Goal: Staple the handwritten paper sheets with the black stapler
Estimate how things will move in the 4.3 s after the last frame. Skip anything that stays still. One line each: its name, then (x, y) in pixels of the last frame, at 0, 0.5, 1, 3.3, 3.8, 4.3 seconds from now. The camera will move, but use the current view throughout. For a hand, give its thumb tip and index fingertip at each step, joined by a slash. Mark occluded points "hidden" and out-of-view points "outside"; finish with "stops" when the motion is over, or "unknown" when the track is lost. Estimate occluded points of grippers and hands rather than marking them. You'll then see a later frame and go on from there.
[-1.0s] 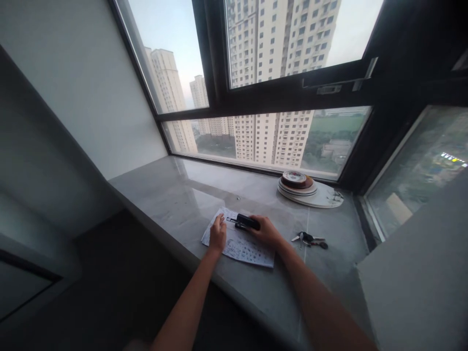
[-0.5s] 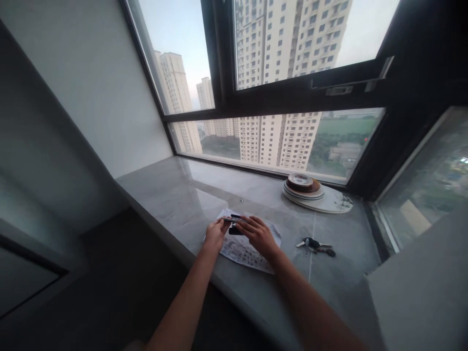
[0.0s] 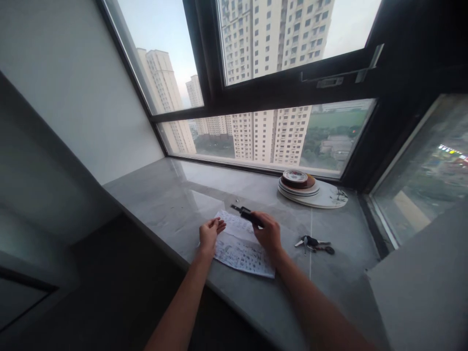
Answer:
black stapler: (249, 216) (260, 216) (258, 222) (250, 226) stops
left hand: (221, 217)/(222, 219) (239, 201)/(242, 198) (230, 203)/(233, 200) (201, 240)/(203, 233) (199, 240)/(202, 234) (193, 236)/(200, 229)
right hand: (254, 220)/(250, 212) (258, 215)/(260, 212) (251, 220)/(253, 217) unknown

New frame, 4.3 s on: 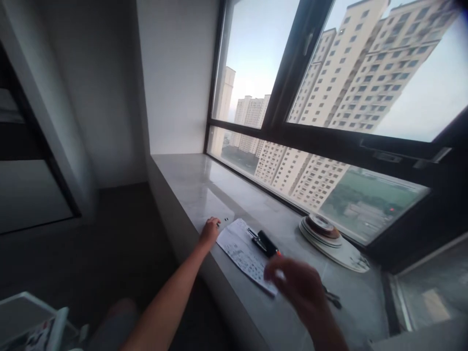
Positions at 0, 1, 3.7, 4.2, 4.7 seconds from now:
black stapler: (264, 243) (258, 237) hidden hidden (254, 237)
right hand: (268, 269)/(268, 265) (263, 233)/(262, 235) unknown

